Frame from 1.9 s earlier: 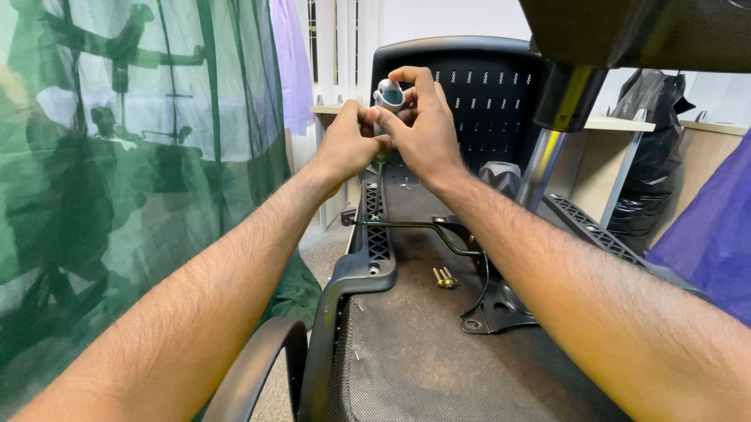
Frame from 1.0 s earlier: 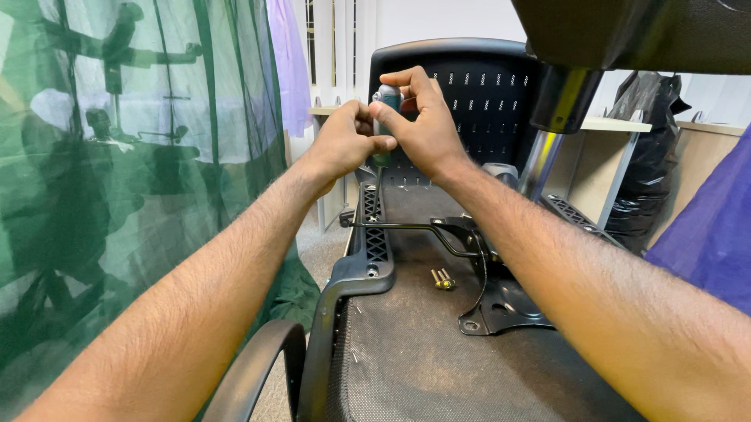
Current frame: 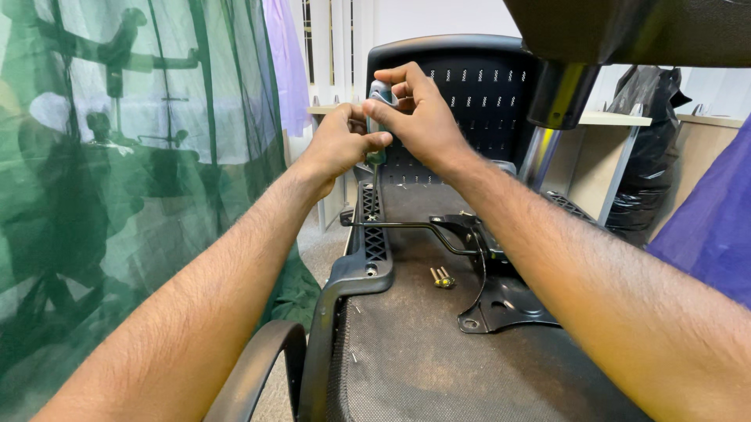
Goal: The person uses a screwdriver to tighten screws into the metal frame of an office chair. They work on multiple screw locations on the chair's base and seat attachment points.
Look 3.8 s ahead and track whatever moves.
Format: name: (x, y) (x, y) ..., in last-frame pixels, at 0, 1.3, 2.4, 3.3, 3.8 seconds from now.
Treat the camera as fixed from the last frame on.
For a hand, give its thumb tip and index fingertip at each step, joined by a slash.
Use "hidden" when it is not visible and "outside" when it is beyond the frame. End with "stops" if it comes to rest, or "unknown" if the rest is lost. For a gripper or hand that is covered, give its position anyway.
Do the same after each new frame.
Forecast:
left hand: (389, 136)/(373, 120) (392, 150)/(367, 134) (392, 143)/(376, 118) (385, 142)/(378, 121) (382, 145)/(375, 125)
right hand: (366, 105)/(376, 77) (370, 117)/(395, 81) (372, 112)/(393, 75) (369, 116)/(387, 80) (365, 116)/(385, 80)

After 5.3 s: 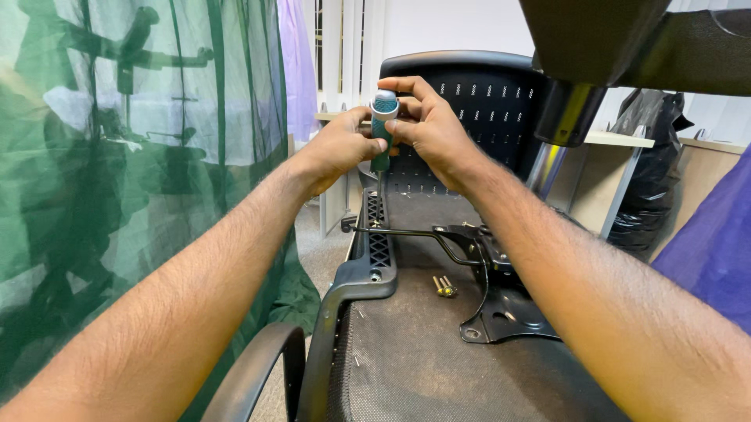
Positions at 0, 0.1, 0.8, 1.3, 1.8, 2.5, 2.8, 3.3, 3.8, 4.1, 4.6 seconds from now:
teal and grey screwdriver: (381, 136) (382, 136) (384, 136) (386, 137) (387, 135) (399, 136) (403, 137) (399, 138) (396, 139) (401, 136) (402, 135)
left hand: (383, 145)/(388, 121) (384, 146)/(387, 119) (390, 149)/(385, 125) (399, 152)/(374, 134) (386, 146)/(378, 113) (400, 156)/(387, 129) (387, 153)/(384, 121) (393, 155)/(388, 127) (400, 161)/(388, 133) (396, 150)/(387, 120) (396, 152)/(393, 122)
right hand: (388, 127)/(382, 88) (389, 127)/(385, 87) (383, 123)/(384, 86) (377, 127)/(393, 87) (392, 126)/(390, 82) (388, 124)/(411, 90) (412, 125)/(417, 90) (394, 121)/(408, 87) (392, 126)/(407, 89) (408, 127)/(415, 90) (407, 129)/(420, 92)

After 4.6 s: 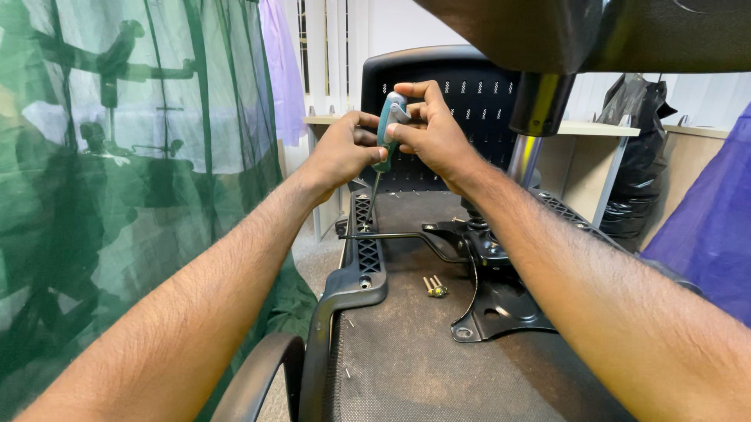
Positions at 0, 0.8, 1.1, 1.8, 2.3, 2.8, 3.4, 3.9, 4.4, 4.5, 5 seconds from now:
left hand: (382, 154)/(378, 124) (385, 154)/(377, 122) (388, 159)/(381, 128) (389, 158)/(388, 128) (392, 160)/(388, 149) (387, 159)/(381, 127) (389, 167)/(386, 150) (396, 162)/(394, 157) (401, 177)/(378, 143) (400, 174)/(378, 144) (394, 170)/(381, 150)
right hand: (392, 130)/(402, 93) (387, 130)/(395, 90) (389, 123)/(402, 88) (399, 132)/(406, 95) (390, 130)/(397, 90) (398, 127)/(408, 93) (392, 130)/(396, 92) (388, 130)/(385, 92) (375, 125)/(388, 97) (375, 126)/(383, 98) (388, 125)/(398, 92)

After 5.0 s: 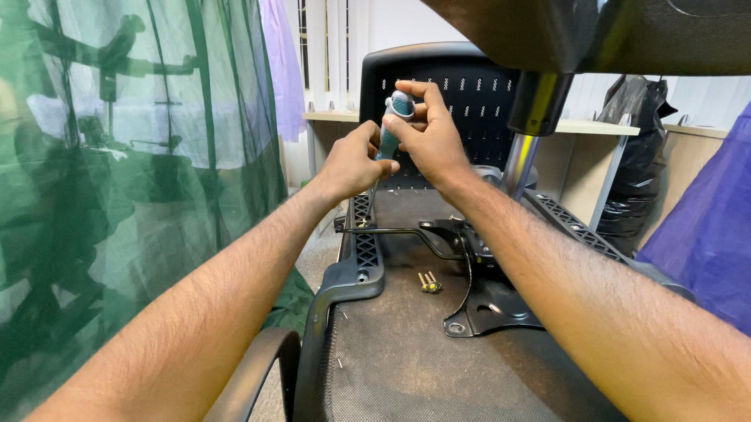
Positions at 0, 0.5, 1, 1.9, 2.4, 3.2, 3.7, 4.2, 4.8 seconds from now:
teal and grey screwdriver: (390, 137) (404, 138) (393, 137) (401, 138) (400, 140) (401, 144) (408, 141) (400, 142) (410, 144)
left hand: (395, 167)/(382, 147) (404, 157)/(405, 153) (408, 169)/(379, 153) (412, 166)/(404, 162) (406, 177)/(378, 152) (411, 180)/(379, 162) (399, 160)/(404, 155) (410, 166)/(396, 158) (412, 179)/(391, 163)
right hand: (389, 121)/(399, 88) (410, 125)/(421, 95) (382, 118)/(414, 91) (401, 125)/(416, 95) (395, 124)/(417, 92) (394, 120)/(419, 99) (421, 122)/(425, 98) (395, 120)/(423, 98) (406, 121)/(428, 99)

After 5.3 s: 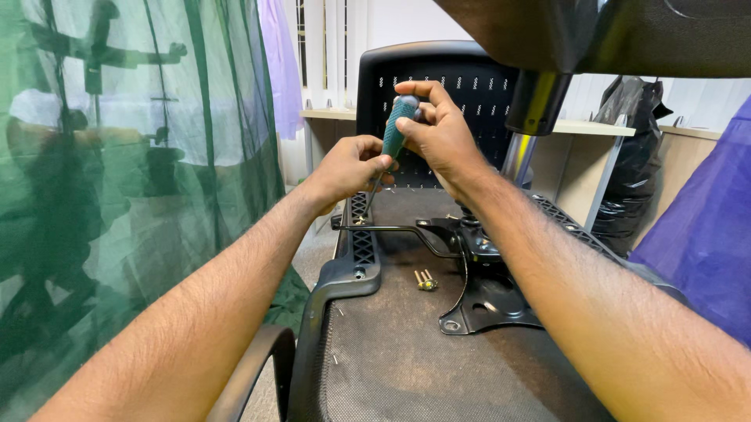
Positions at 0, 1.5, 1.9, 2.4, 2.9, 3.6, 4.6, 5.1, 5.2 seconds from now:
left hand: (392, 157)/(394, 156) (395, 153)/(399, 155) (405, 165)/(381, 157) (396, 161)/(395, 155) (392, 156)/(397, 150) (396, 160)/(401, 156) (396, 165)/(393, 155) (397, 169)/(371, 159) (394, 170)/(371, 159)
right hand: (396, 121)/(396, 91) (399, 128)/(414, 91) (388, 125)/(422, 93) (396, 131)/(408, 89) (394, 130)/(408, 89) (397, 127)/(411, 91) (403, 124)/(429, 94) (375, 132)/(404, 88) (377, 133)/(403, 90)

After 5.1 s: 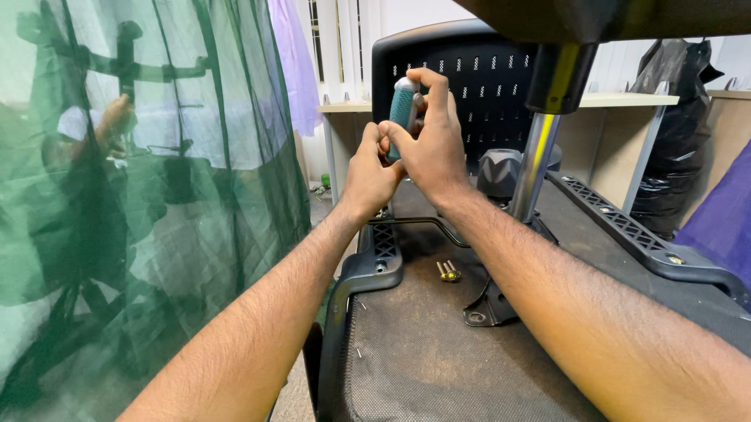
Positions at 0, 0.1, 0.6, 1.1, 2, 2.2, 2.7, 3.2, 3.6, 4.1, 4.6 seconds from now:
teal and grey screwdriver: (397, 128) (397, 127) (411, 129) (414, 130) (408, 133) (407, 137) (409, 133) (405, 131) (409, 141) (408, 133) (403, 126)
left hand: (411, 160)/(385, 152) (409, 162)/(384, 151) (413, 157)/(403, 147) (408, 153)/(411, 146) (412, 158)/(402, 151) (415, 164)/(398, 153) (414, 164)/(405, 152) (406, 150)/(416, 145) (418, 168)/(404, 159) (407, 154)/(408, 149) (400, 148)/(407, 142)
right hand: (387, 124)/(414, 76) (389, 125)/(414, 78) (414, 121)/(429, 80) (423, 119)/(425, 81) (409, 108)/(423, 87) (403, 115)/(428, 92) (412, 110)/(426, 89) (409, 118)/(415, 86) (398, 115)/(430, 88) (405, 117)/(426, 82) (404, 102)/(407, 76)

